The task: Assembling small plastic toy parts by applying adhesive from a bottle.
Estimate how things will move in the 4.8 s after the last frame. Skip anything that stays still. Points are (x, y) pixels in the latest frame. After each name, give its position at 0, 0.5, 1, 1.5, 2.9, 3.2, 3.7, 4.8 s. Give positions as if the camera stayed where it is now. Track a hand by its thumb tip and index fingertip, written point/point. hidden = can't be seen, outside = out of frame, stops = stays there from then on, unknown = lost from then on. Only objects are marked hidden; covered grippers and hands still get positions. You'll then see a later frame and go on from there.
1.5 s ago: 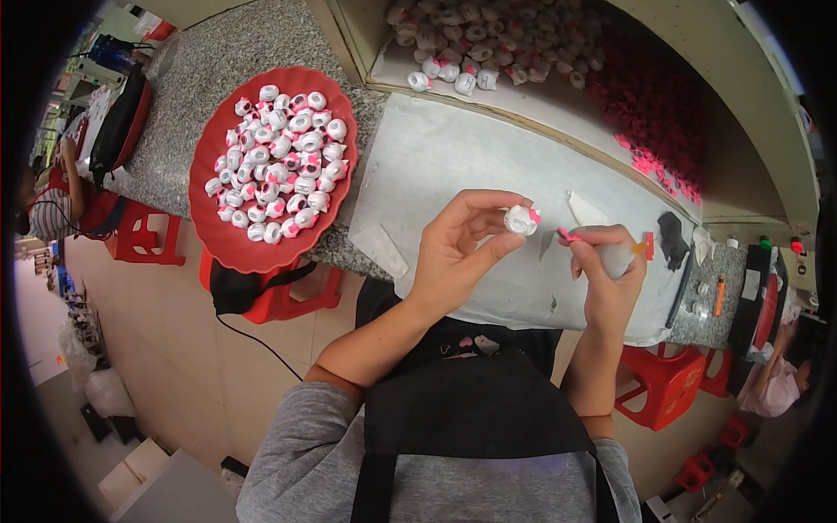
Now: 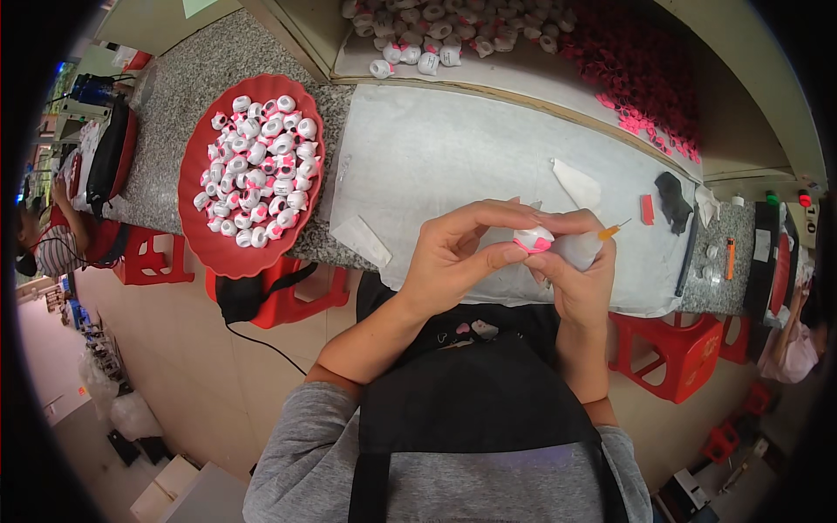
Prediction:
translucent glue bottle with orange needle tip: (579, 248) (584, 253) (586, 248) (583, 250) (643, 249) (646, 293) (611, 326) (610, 325)
white toy head with pink bow: hidden hidden hidden hidden (528, 184) (521, 224) stops
left hand: (519, 255)/(529, 222) (521, 262)/(525, 237) (521, 250)/(531, 218) (525, 259)/(529, 228) (531, 208)/(534, 169) (518, 247)/(521, 203) (517, 251)/(516, 198) (523, 254)/(522, 200)
right hand: (525, 260)/(542, 222) (531, 264)/(544, 235) (535, 254)/(543, 217) (537, 258)/(544, 227) (635, 268)/(650, 234) (641, 315)/(671, 277) (578, 352)/(637, 317) (579, 342)/(635, 324)

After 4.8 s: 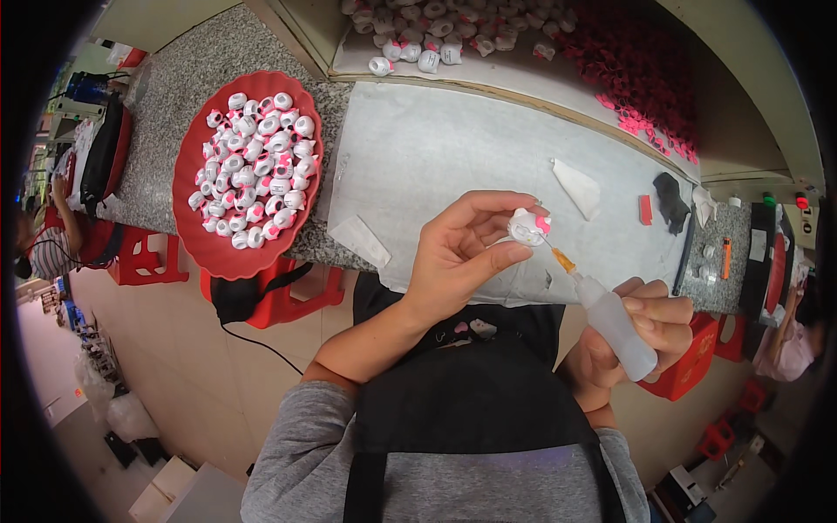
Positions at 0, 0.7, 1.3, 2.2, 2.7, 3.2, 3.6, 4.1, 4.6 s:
translucent glue bottle with orange needle tip: (613, 327) (610, 327) (612, 321) (600, 81) (585, 73) (608, 80) (590, 113) (629, 209) (590, 230)
white toy head with pink bow: (530, 228) (533, 234) (530, 228) (453, 173) (456, 178) (456, 176) (457, 175) (479, 187) (520, 219)
small pink plastic piece: hidden hidden hidden hidden hidden hidden hidden (564, 201) (522, 231)
left hand: (526, 255)/(525, 201) (529, 260)/(536, 214) (524, 251)/(531, 209) (456, 199)/(440, 149) (465, 204)/(450, 152) unknown
right hand: (583, 343)/(638, 325) (577, 343)/(632, 326) (582, 331)/(634, 315) (594, 87)/(603, 75) (578, 77)/(590, 63) (590, 82)/(590, 75) (587, 115)/(587, 99) (579, 200)/(589, 194) (538, 236)/(549, 225)

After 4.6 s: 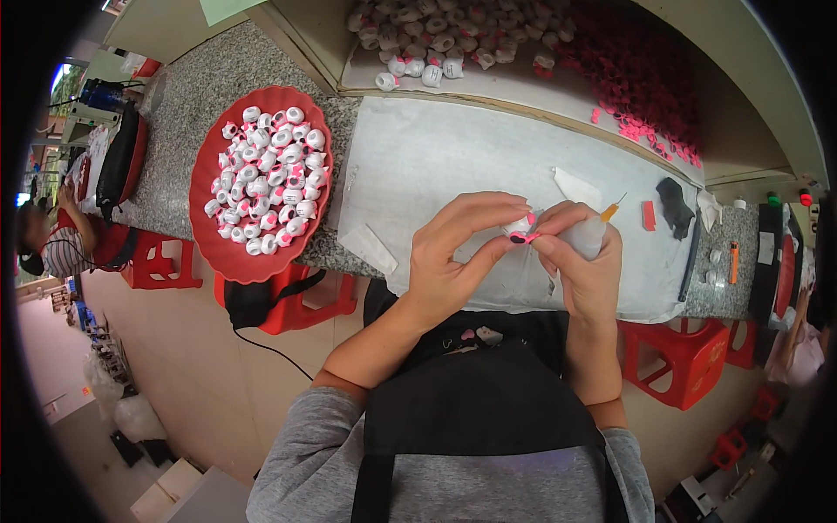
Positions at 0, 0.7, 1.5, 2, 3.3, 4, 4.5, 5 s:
translucent glue bottle with orange needle tip: (587, 235) (565, 252) (575, 254) (613, 216) (575, 240) (581, 226) (627, 239) (623, 237)
white toy head with pink bow: (519, 226) (523, 242) (533, 251) (514, 220) (505, 214) (302, 162) hidden hidden
white toy head with pink bow: (543, 64) (543, 64) (543, 64) (543, 64) (543, 64) (543, 64) (543, 64) (519, 100)
small pink plastic piece: (521, 238) (523, 251) (536, 259) (521, 228) (507, 223) hidden hidden hidden
folded white tissue: (578, 187) (578, 187) (578, 187) (572, 186) (568, 171) stops
left hand: (508, 244)/(515, 213) (511, 261)/(522, 229) (517, 266)/(528, 238) (504, 235)/(509, 203) (488, 223)/(498, 195) (320, 177)/(303, 147) (530, 46)/(536, 39) (531, 112)/(528, 86)
right hand: (537, 242)/(547, 232) (518, 268)/(533, 217) (526, 270)/(536, 234) (576, 214)/(584, 187) (537, 238)/(544, 195) (546, 223)/(546, 190) (599, 233)/(611, 205) (618, 250)/(630, 212)

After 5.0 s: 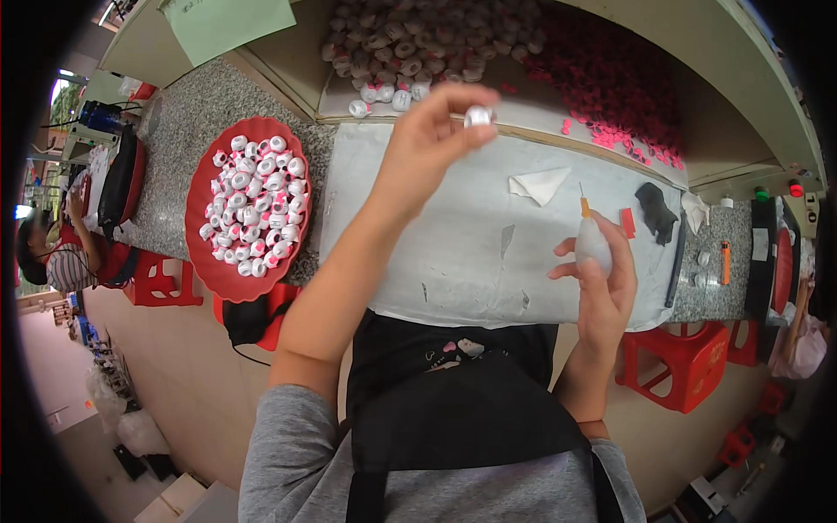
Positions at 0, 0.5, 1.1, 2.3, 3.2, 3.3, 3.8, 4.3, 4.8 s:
translucent glue bottle with orange needle tip: (592, 247) (596, 318) (561, 340) (559, 342) (561, 331) (565, 326) (557, 101) (555, 111) (563, 265)
white toy head with pink bow: (479, 119) (474, 243) (473, 252) (480, 256) (482, 251) (481, 250) (374, 201) (396, 204) (484, 245)
small pink plastic piece: hidden hidden hidden hidden hidden hidden hidden (518, 114) (496, 264)
left hand: (491, 130)/(488, 103) (476, 266)/(471, 220) (477, 281)/(470, 233) (483, 282)/(479, 237) (487, 275)/(486, 238) (485, 274)/(483, 236) (388, 220)/(366, 181) (409, 226)/(394, 186) (480, 261)/(484, 230)
right hand: (587, 260)/(600, 221) (581, 350)/(629, 299) (517, 368)/(589, 330) (519, 362)/(586, 336) (520, 352)/(587, 322) (521, 345)/(593, 315) (536, 110)/(543, 95) (533, 115)/(537, 104) (512, 267)/(519, 255)

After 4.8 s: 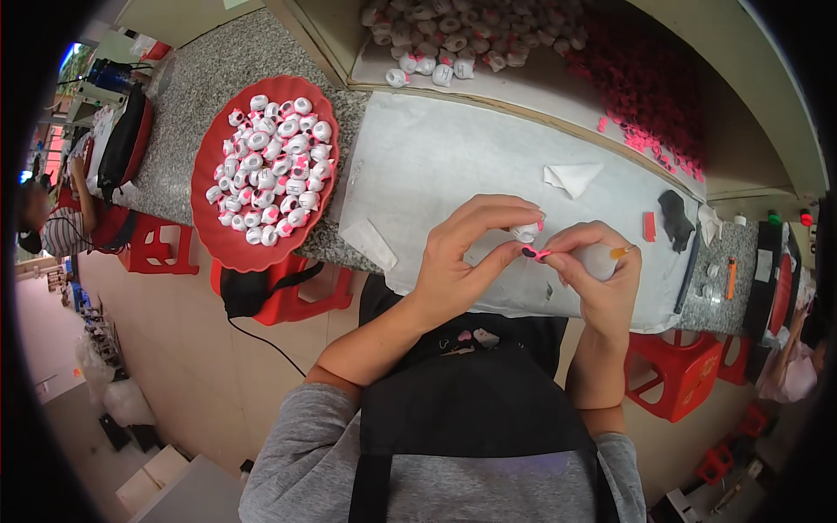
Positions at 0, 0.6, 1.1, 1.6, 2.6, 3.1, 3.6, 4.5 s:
translucent glue bottle with orange needle tip: (600, 260) (591, 265) (584, 265) (586, 264) (576, 253) (568, 236) (620, 258) (657, 316)
white toy head with pink bow: (527, 231) (530, 235) (543, 254) (543, 253) (531, 242) (305, 165) hidden hidden
left hand: (517, 248)/(528, 217) (525, 259)/(530, 220) (528, 268)/(540, 238) (532, 268)/(536, 240) (525, 265)/(533, 230) (356, 183)/(328, 159) (515, 53)/(520, 47) (527, 257)/(528, 218)
right hand: (549, 257)/(558, 246) (547, 256)/(568, 228) (536, 273)/(548, 239) (539, 272)/(549, 239) (541, 263)/(544, 233) (528, 236)/(538, 180) (595, 253)/(612, 209) (645, 333)/(675, 292)

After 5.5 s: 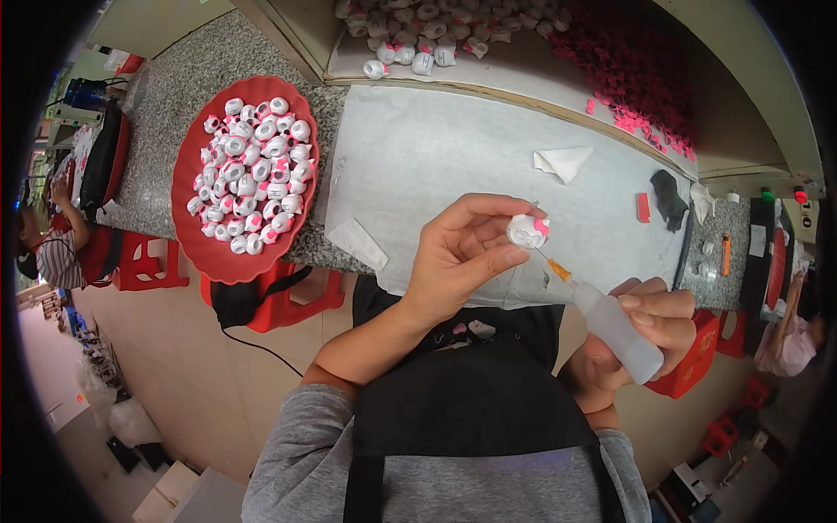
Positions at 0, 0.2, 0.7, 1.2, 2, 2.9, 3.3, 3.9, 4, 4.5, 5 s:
translucent glue bottle with orange needle tip: (617, 331) (624, 329) (616, 330) (615, 328) (646, 259) (634, 214) (593, 233) (581, 242) (573, 248) (578, 253) (584, 250)
white toy head with pink bow: (532, 232) (533, 233) (533, 236) (533, 238) (470, 187) (493, 192) (525, 219) (521, 225) (522, 230) (530, 245) (538, 238)
small pink plastic piece: hidden hidden hidden hidden hidden (571, 207) (528, 232) (523, 234) (525, 239) (534, 253) (538, 247)
right hand: (577, 353)/(635, 316) (591, 347)/(645, 318) (584, 353)/(637, 320) (579, 350)/(637, 317) (612, 263)/(655, 241) (586, 200)/(595, 192) (546, 234)/(554, 225) (530, 242)/(554, 219) (523, 255)/(544, 213) (526, 266)/(537, 229) (533, 261)/(541, 219)

